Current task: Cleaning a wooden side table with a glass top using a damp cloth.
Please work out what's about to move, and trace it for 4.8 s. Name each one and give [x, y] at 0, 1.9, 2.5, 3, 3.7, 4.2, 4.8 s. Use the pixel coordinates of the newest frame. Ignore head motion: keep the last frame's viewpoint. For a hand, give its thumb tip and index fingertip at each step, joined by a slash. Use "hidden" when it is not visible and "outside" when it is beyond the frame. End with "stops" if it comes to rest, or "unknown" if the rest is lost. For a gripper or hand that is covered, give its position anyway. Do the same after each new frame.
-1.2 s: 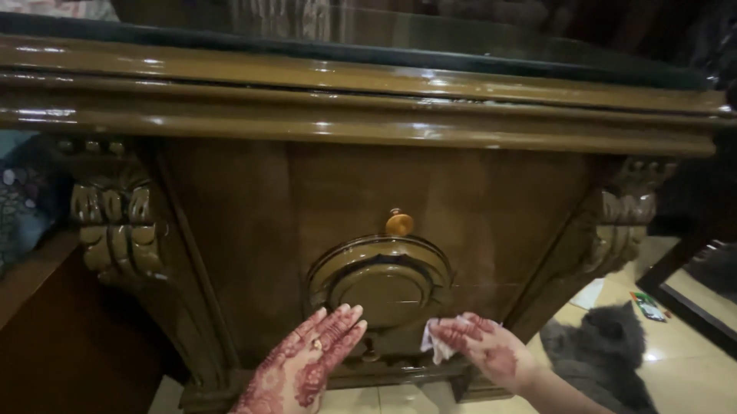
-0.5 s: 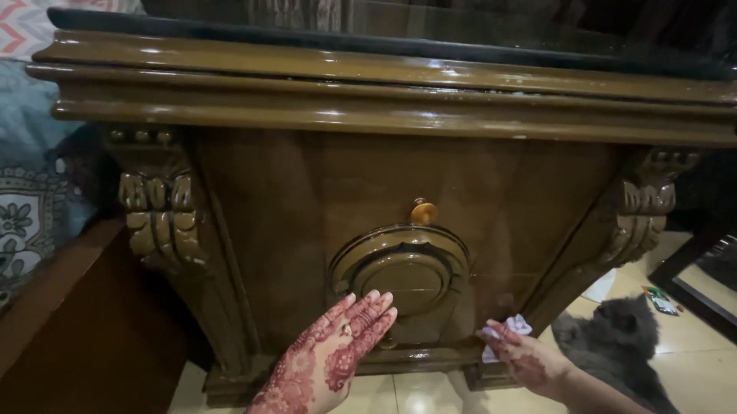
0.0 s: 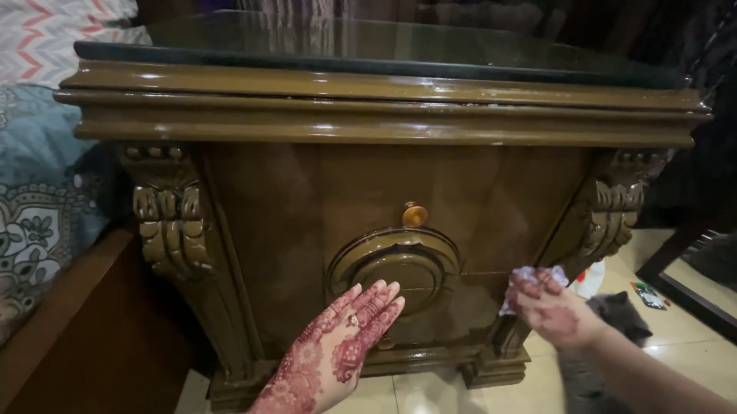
white and lilac cleaning cloth: [532, 286] [591, 281] [649, 216] [617, 307] [589, 384] [496, 403] outside
right hand: [534, 288]/[544, 292] [592, 300]/[588, 285] [623, 243]/[639, 214] [647, 300]/[654, 287] [632, 365]/[618, 360] [514, 385]/[517, 367] [499, 404]/[503, 402]

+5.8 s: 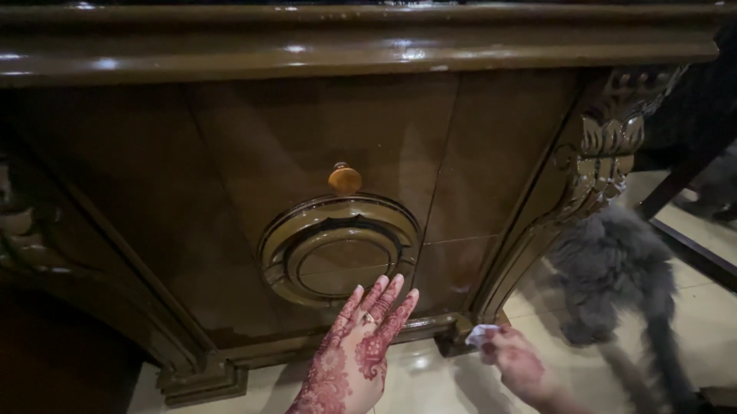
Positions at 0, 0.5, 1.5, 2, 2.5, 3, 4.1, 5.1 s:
white and lilac cleaning cloth: [481, 336] [511, 351] [429, 338] [406, 328] [340, 348] [277, 386] outside [246, 370]
left hand: [371, 350]/[412, 291] [376, 355]/[414, 304] [305, 361]/[355, 302] [231, 411]/[268, 358] unknown
right hand: [499, 343]/[482, 329] [522, 339]/[514, 322] [457, 308]/[455, 306] [423, 303]/[422, 301] [357, 318]/[356, 314] [291, 353]/[294, 354] [231, 398]/[229, 387] [185, 361]/[165, 372]

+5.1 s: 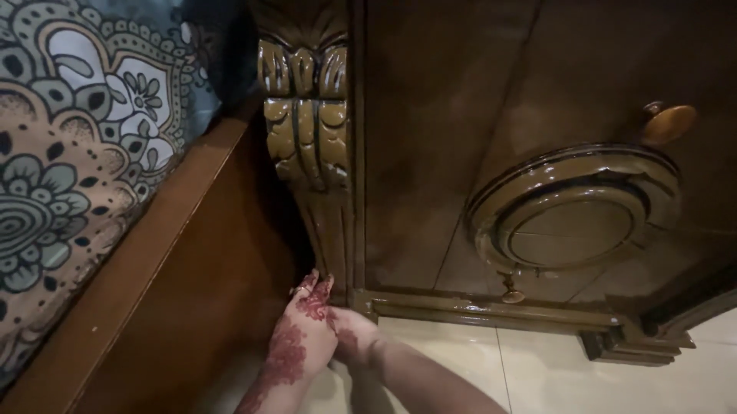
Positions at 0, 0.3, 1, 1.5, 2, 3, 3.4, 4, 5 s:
white and lilac cleaning cloth: [380, 338] [386, 326] [397, 366] [389, 374] [375, 353] [406, 330] [457, 321] [565, 340] [608, 362]
left hand: [322, 334]/[328, 298] [322, 328]/[329, 289] [319, 349]/[325, 315] [337, 354]/[339, 324] [344, 350]/[337, 315] [338, 340]/[340, 308] [359, 348]/[358, 319] [405, 357]/[407, 328] unknown
right hand: [322, 311]/[304, 315] [366, 322]/[341, 324] [406, 343]/[405, 336] [384, 361]/[387, 340] [354, 348]/[341, 342] [419, 325]/[405, 321] [484, 316]/[467, 310] [587, 345]/[572, 337] [628, 360]/[618, 350]

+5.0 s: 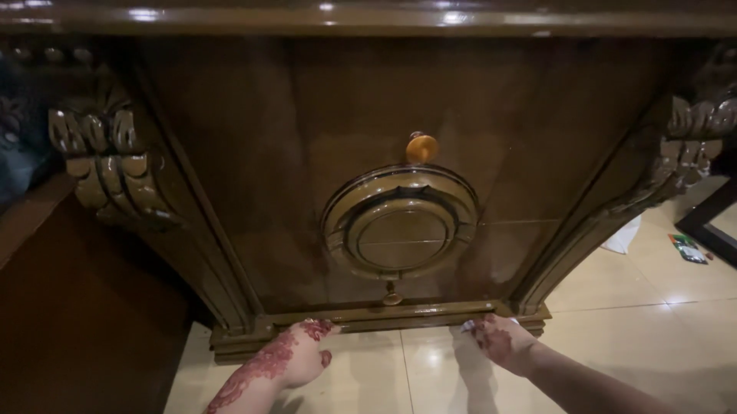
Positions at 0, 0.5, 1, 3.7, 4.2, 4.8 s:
white and lilac cleaning cloth: [473, 327] [538, 356] [535, 348] [488, 133] [491, 140] [525, 258]
right hand: [488, 321]/[481, 315] [553, 371]/[539, 357] [539, 352]/[541, 346] [496, 143]/[482, 138] [498, 166]/[486, 138] [534, 298]/[536, 286]

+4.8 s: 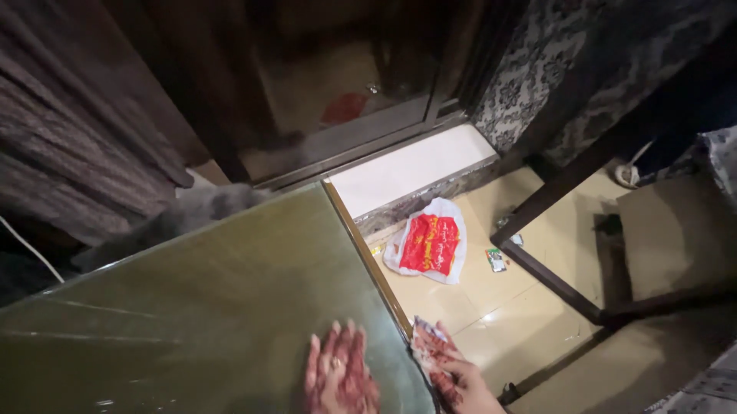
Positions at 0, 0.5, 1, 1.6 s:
white and lilac cleaning cloth: [426, 343] [419, 254] [387, 184] [395, 261]
left hand: [368, 372]/[356, 332] [391, 244]/[375, 216] [398, 239]/[383, 202] [379, 254]/[354, 215]
right hand: [439, 376]/[438, 362] [426, 266]/[412, 253] [395, 194]/[382, 178] [407, 260]/[389, 238]

